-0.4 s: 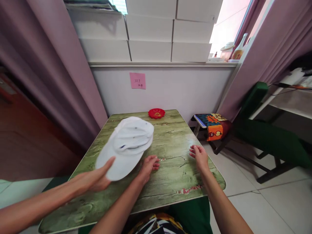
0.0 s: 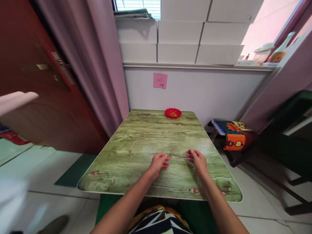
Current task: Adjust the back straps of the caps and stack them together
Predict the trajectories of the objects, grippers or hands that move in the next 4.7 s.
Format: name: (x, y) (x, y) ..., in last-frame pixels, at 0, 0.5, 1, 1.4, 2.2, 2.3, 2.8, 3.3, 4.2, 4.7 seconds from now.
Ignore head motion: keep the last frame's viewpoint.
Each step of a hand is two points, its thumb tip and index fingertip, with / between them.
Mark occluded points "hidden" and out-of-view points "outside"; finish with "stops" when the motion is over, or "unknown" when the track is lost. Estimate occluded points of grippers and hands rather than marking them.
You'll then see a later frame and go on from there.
left hand: (168, 155)/(167, 156) (160, 125)/(163, 132) (156, 115)/(151, 87) (156, 114)/(152, 87) (164, 124)/(161, 100) (168, 138)/(168, 122) (162, 184)/(163, 177) (163, 184)/(164, 174) (165, 188)/(167, 172) (165, 185)/(162, 160)
right hand: (191, 150)/(190, 151) (182, 127)/(178, 138) (177, 114)/(186, 91) (183, 113)/(186, 89) (184, 121)/(195, 99) (181, 129)/(192, 111) (174, 161)/(174, 159) (168, 162)/(167, 160) (169, 164)/(167, 163) (167, 166)/(165, 164)

